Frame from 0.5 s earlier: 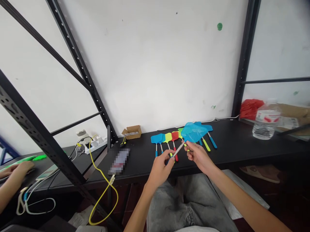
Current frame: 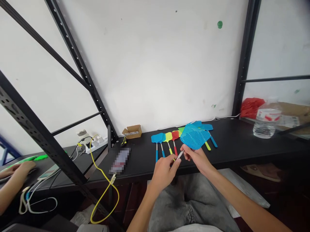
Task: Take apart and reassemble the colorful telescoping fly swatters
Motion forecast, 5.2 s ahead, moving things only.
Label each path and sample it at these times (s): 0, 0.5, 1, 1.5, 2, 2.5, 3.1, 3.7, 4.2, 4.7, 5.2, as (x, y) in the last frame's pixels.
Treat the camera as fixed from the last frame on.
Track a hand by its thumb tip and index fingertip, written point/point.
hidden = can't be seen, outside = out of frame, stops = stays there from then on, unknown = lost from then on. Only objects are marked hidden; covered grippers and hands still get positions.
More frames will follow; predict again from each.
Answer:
blue telescoping fly swatter: (185, 148) (188, 147) (195, 145) (186, 146) (188, 147) (193, 143) (196, 142) (198, 139) (198, 139) (201, 137) (187, 137)
left hand: (179, 160)/(179, 167) (179, 160)/(174, 171) (172, 162)/(165, 172) (176, 161)/(176, 168) (173, 160)/(173, 171) (172, 160)/(172, 169) (172, 161)/(171, 172) (172, 162)/(170, 171) (175, 161)/(174, 169) (165, 163)/(165, 170) (155, 153)/(157, 149)
right hand: (183, 145)/(181, 151) (189, 139)/(187, 145) (213, 127)/(210, 132) (183, 145)/(179, 151) (197, 134)/(194, 140) (203, 131)/(199, 135) (199, 133)/(196, 140) (196, 136)/(192, 141) (195, 136)/(191, 142) (204, 131)/(202, 136) (220, 124)/(217, 129)

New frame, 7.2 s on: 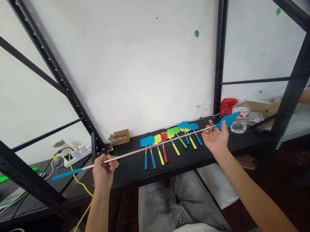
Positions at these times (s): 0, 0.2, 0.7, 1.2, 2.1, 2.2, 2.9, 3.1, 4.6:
blue telescoping fly swatter: (155, 145) (156, 146) (157, 149) (156, 151) (165, 151) (167, 149) (185, 147) (188, 144) (203, 143)
left hand: (106, 154)/(109, 164) (106, 154)/(108, 161) (98, 155)/(103, 163) (89, 161)/(94, 168) (122, 155)/(129, 164) (119, 154)/(127, 161) (127, 156)/(134, 164) (129, 154)/(136, 161) (123, 152)/(133, 158)
right hand: (224, 120)/(213, 122) (223, 120)/(211, 122) (226, 123)/(211, 121) (226, 125)/(212, 123) (209, 126)/(200, 127) (213, 124)/(204, 125) (212, 126)/(206, 127) (215, 124)/(210, 125) (240, 123)/(231, 120)

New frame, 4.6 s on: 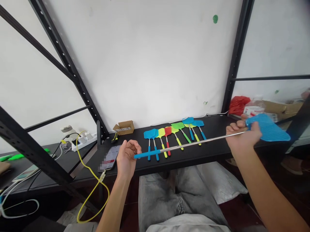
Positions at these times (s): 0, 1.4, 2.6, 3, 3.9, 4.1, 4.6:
blue telescoping fly swatter: (211, 139) (192, 143) (145, 143) (143, 144) (140, 145) (137, 145) (136, 146)
blue telescoping fly swatter: (149, 143) (149, 143) (149, 143) (149, 143) (143, 144) (141, 144) (139, 145)
blue telescoping fly swatter: (155, 142) (155, 142) (155, 142) (155, 142) (146, 144) (145, 143) (143, 144)
yellow telescoping fly swatter: (162, 142) (162, 142) (162, 142) (162, 142) (148, 143) stops
red telescoping fly swatter: (167, 140) (167, 140) (167, 140) (167, 140) (150, 140) stops
lime green telescoping fly swatter: (177, 137) (177, 137) (177, 137) (177, 137) (152, 140) (152, 140) (152, 143)
green telescoping fly swatter: (184, 133) (184, 133) (184, 133) (184, 133) (153, 138) stops
blue fly swatter head: (188, 121) (188, 121) (188, 121) (188, 121) (155, 131) (155, 131) (158, 130)
yellow fly swatter head: (190, 126) (190, 126) (190, 126) (191, 126) (159, 136) (159, 137) (161, 136)
blue fly swatter head: (198, 123) (198, 123) (198, 123) (198, 123) (159, 133) (160, 133) (165, 132)
yellow handle grip: (198, 139) hidden (198, 141) (199, 143) (166, 161) (165, 161) (169, 159)
left hand: (128, 141)/(138, 148) (175, 156)/(177, 156) (154, 153)/(150, 146) (158, 154)/(153, 145) (157, 152)/(154, 144) (156, 151)/(153, 144) (156, 152)/(152, 146)
right hand: (253, 122)/(244, 118) (190, 131)/(184, 132) (195, 133)/(195, 129) (186, 131)/(191, 126) (154, 147)/(155, 141) (153, 147)/(155, 141) (153, 144)/(159, 139)

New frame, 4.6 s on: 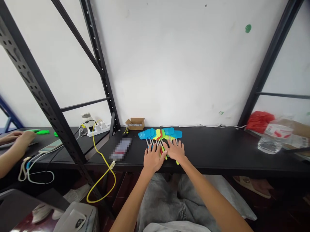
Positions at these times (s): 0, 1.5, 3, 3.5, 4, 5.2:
blue fly swatter head: (176, 134) (172, 133) (194, 125) (226, 124) (224, 124) (188, 132)
blue handle grip: hidden (172, 151) (187, 143) (188, 147) (189, 143) hidden
yellow handle grip: (177, 161) (164, 150) stops
telescoping metal rod: hidden (171, 141) (195, 135) (222, 139) (230, 143) (217, 156)
left hand: (166, 152)/(161, 145) (165, 158)/(165, 150) (189, 143)/(185, 146) (188, 149)/(186, 156) (186, 145)/(183, 142) (187, 137)/(185, 146)
right hand: (163, 144)/(169, 139) (170, 143)/(172, 144) (191, 129)/(188, 135) (214, 131)/(212, 133) (217, 131)/(214, 133) (192, 140)/(193, 148)

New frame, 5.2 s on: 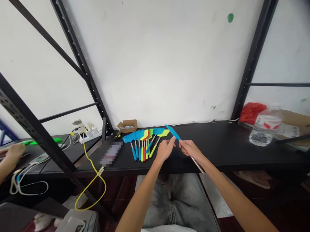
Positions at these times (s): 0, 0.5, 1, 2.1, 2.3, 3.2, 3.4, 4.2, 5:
yellow fly swatter head: (164, 133) (164, 133) (164, 133) (164, 133) (164, 133) (200, 117) (207, 113) (172, 128) (145, 128)
blue fly swatter head: (173, 132) (161, 129) (145, 129) (195, 141) (194, 141) (191, 144) stops
yellow handle grip: (153, 151) (153, 151) hidden hidden hidden (190, 164) (180, 159) hidden (166, 146)
telescoping metal rod: (192, 159) (182, 158) (177, 153) (186, 147) (186, 147) (186, 147) (186, 147) (190, 154) hidden
telescoping metal rod: (158, 140) (158, 140) (158, 140) (158, 140) (158, 140) (196, 134) (205, 134) (192, 156) (186, 151)
right hand: (179, 140)/(181, 148) (172, 137)/(175, 145) (173, 138)/(173, 137) (202, 137)/(201, 135) (199, 136)/(198, 135) (196, 124)/(196, 126) (205, 122)/(204, 125) (178, 138)/(180, 144) (175, 137)/(175, 137)

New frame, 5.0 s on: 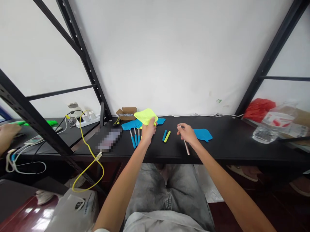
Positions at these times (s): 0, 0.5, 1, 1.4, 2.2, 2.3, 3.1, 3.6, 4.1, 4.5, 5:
blue fly swatter head: (161, 121) (161, 121) (161, 121) (161, 121) (195, 106) (205, 107) (180, 114) (162, 121) (151, 122) (159, 124) (203, 130)
yellow fly swatter head: (146, 117) (156, 123) (203, 127) (201, 133) (207, 134) stops
blue handle grip: (150, 138) (150, 138) (150, 138) (152, 134) (187, 135) (191, 142) (160, 139) stops
telescoping metal rod: (186, 143) (185, 142) (191, 140) stops
telescoping metal rod: (154, 128) (154, 128) (154, 128) (154, 128) (190, 123) (196, 126) (192, 145) (184, 151) (184, 147) (186, 145) (189, 142)
left hand: (155, 118)/(155, 124) (167, 126)/(168, 131) (151, 133)/(148, 135) (154, 137)/(148, 137) (189, 139)/(189, 150) (192, 146)/(192, 161) (168, 135)/(164, 134) (167, 124)/(170, 132) (157, 125)/(162, 130) (166, 129)/(169, 136) (149, 139)/(145, 141)
right hand: (176, 128)/(177, 129) (175, 128)/(177, 129) (207, 125)/(208, 125) (206, 132)/(207, 132) (189, 119)/(188, 122) (200, 116)/(199, 119) (184, 126)/(182, 129) (170, 133)/(171, 140) (177, 132)/(177, 131) (170, 126)/(170, 128) (207, 129)/(210, 127)

